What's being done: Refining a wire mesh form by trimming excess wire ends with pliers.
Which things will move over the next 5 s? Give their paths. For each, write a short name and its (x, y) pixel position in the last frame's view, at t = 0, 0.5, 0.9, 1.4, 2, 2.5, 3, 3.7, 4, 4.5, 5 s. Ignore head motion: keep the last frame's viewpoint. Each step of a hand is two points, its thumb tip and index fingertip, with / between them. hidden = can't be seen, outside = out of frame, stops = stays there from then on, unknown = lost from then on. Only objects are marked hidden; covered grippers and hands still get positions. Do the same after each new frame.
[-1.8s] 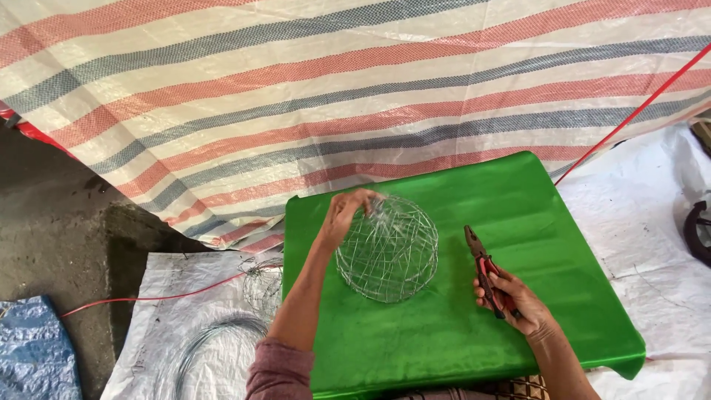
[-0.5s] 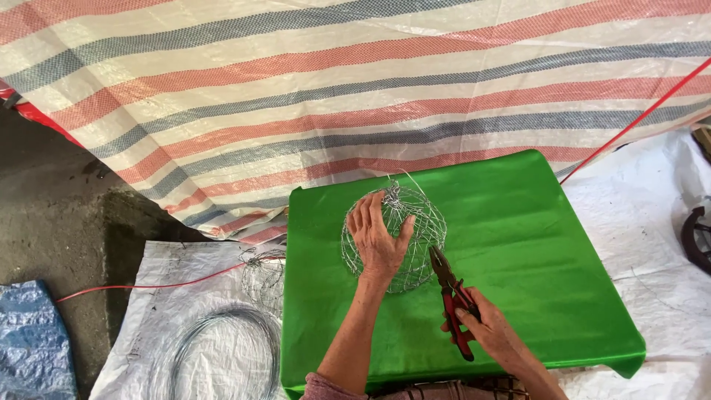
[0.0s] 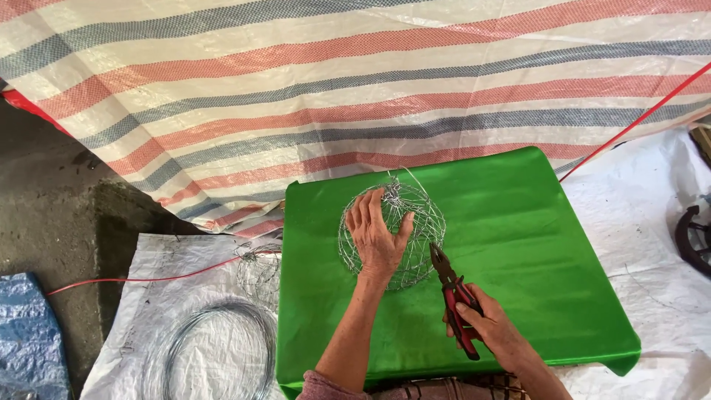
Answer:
red and black pliers: (453, 296) (465, 292) (458, 289) (475, 286) (480, 271) (479, 272) (479, 271) (464, 273) (466, 260) (478, 239) (471, 244)
right hand: (458, 305)/(450, 299) (471, 305)/(462, 296) (463, 299)/(456, 293) (481, 299)/(470, 290) (487, 280)/(477, 277) (488, 279)/(477, 276) (490, 278)/(474, 271) (472, 286)/(459, 274) (473, 271)/(464, 265) (489, 244)/(477, 243) (479, 254)/(468, 251)

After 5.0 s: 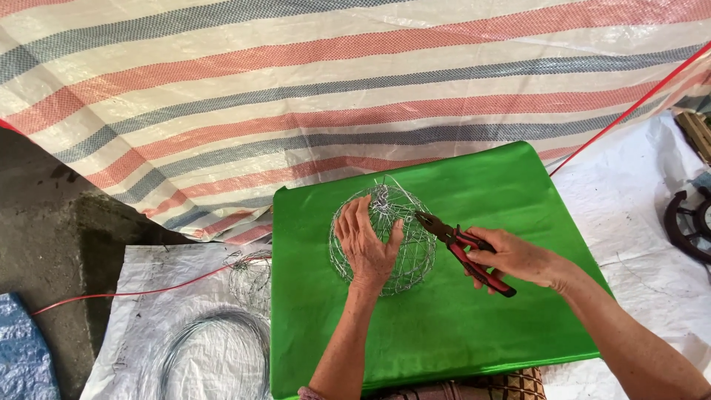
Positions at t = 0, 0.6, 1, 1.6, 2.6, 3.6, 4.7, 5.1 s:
red and black pliers: (462, 246) (458, 250) (460, 247) (464, 242) (449, 293) (431, 286) (438, 295) (435, 290)
right hand: (470, 255)/(459, 252) (465, 265)/(456, 251) (466, 266)/(459, 251) (472, 259)/(463, 244) (456, 306)/(447, 297) (433, 301)/(432, 287) (443, 306)/(435, 299) (441, 299)/(429, 292)

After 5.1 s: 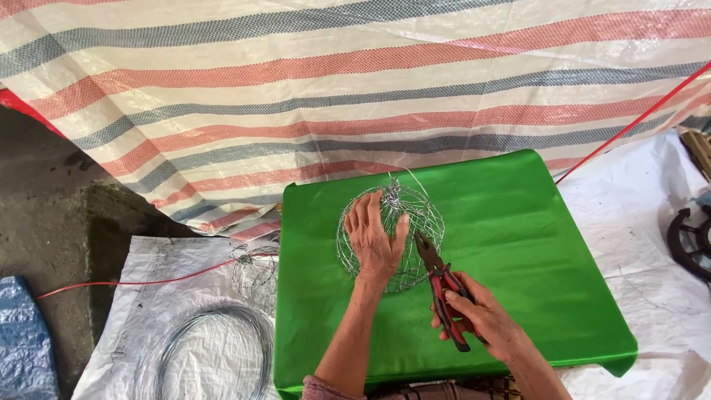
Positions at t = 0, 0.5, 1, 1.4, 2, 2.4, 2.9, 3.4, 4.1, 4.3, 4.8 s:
silver wire mesh dome: (390, 238) (391, 238) (391, 239) (390, 238) (407, 238) (405, 250) stops
red and black pliers: (442, 284) (442, 283) (443, 280) (451, 292) (493, 292) (489, 294) (473, 293) (467, 286) (455, 290) (461, 286) (455, 285)
left hand: (404, 214)/(380, 192) (408, 213)/(381, 192) (412, 215)/(383, 194) (410, 213)/(381, 192) (406, 216)/(387, 186) (413, 231)/(410, 197) (426, 221)/(402, 194) stops
right hand: (448, 294)/(436, 287) (447, 294)/(437, 284) (439, 299)/(437, 283) (457, 304)/(447, 294) (498, 307)/(487, 292) (496, 308)/(483, 294) (483, 306)/(468, 301) (476, 296)/(466, 296) (464, 303)/(450, 291) (469, 299)/(458, 293) (457, 297)/(452, 292)

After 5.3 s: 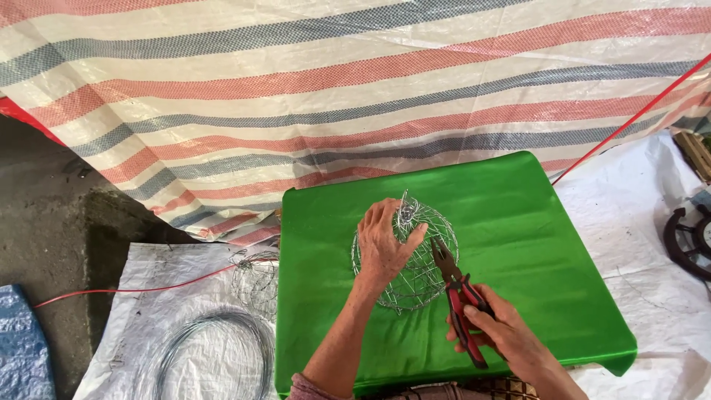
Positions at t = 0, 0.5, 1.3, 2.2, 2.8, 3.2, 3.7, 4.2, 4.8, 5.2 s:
red and black pliers: (460, 294) (473, 309) (465, 302) (470, 313) (468, 313) (470, 314) (464, 305) (481, 319) (495, 283) (491, 286)
left hand: (424, 227)/(403, 205) (423, 230)/(406, 202) (422, 230)/(406, 205) (423, 232)/(406, 208) (428, 234)/(407, 208) (428, 233)/(407, 207) (424, 233)/(406, 206) (423, 234)/(399, 199) (416, 235)/(391, 220) (403, 261)/(384, 218)
right hand: (467, 309)/(454, 298) (483, 323)/(467, 314) (472, 315)/(461, 308) (479, 331)/(466, 318) (473, 328)/(462, 320) (477, 330)/(466, 320) (472, 319)/(463, 313) (489, 333)/(480, 331) (500, 293)/(488, 275) (500, 296)/(485, 278)

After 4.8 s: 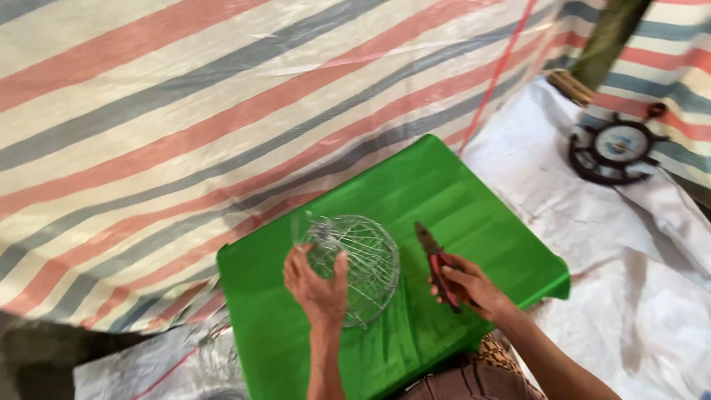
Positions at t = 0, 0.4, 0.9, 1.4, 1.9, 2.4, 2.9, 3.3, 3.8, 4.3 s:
silver wire mesh dome: (350, 269) (348, 263) (346, 262) (339, 262) (341, 253) (342, 253) (338, 257) stops
red and black pliers: (438, 263) (436, 267) (433, 268) (432, 267) (430, 266) (433, 272) (408, 302) (392, 301) (388, 292) (389, 291)
left hand: (344, 253)/(316, 247) (343, 280)/(310, 248) (342, 275)/(301, 252) (313, 259)/(290, 243) (315, 248)/(303, 220) (323, 245)/(287, 219) (344, 230)/(309, 217) (343, 230)/(313, 222) stops
right hand: (444, 271)/(431, 257) (445, 274)/(429, 261) (441, 274)/(426, 260) (442, 273)/(427, 262) (441, 273)/(426, 262) (439, 282)/(428, 270) (421, 315)/(405, 306) (401, 318)/(390, 305) (395, 310)/(389, 296) (398, 303)/(394, 294)

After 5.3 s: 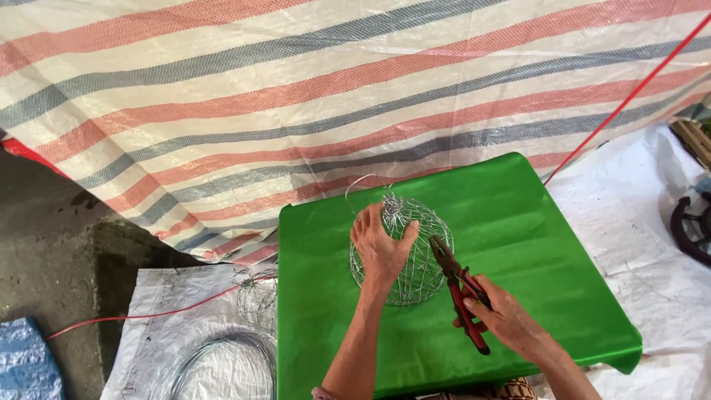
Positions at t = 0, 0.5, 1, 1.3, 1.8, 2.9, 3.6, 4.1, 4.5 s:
silver wire mesh dome: (401, 250) (398, 249) (394, 248) (394, 249) (395, 247) (397, 251) (394, 251) (393, 252) (399, 264)
red and black pliers: (460, 288) (461, 281) (457, 294) (453, 288) (450, 287) (469, 301) (462, 291) (469, 302) (493, 299)
left hand: (416, 224)/(387, 206) (412, 222)/(389, 207) (411, 221)/(385, 205) (412, 221)/(387, 206) (411, 222)/(385, 207) (411, 222)/(384, 207) (408, 221)/(383, 207) (410, 220)/(380, 204) (396, 282)/(384, 257)
right hand: (465, 301)/(461, 296) (467, 293)/(461, 289) (464, 308)/(454, 298) (459, 303)/(454, 295) (458, 301)/(447, 293) (473, 316)/(464, 308) (464, 304)/(458, 295) (475, 311)/(467, 309) (493, 305)/(483, 293)

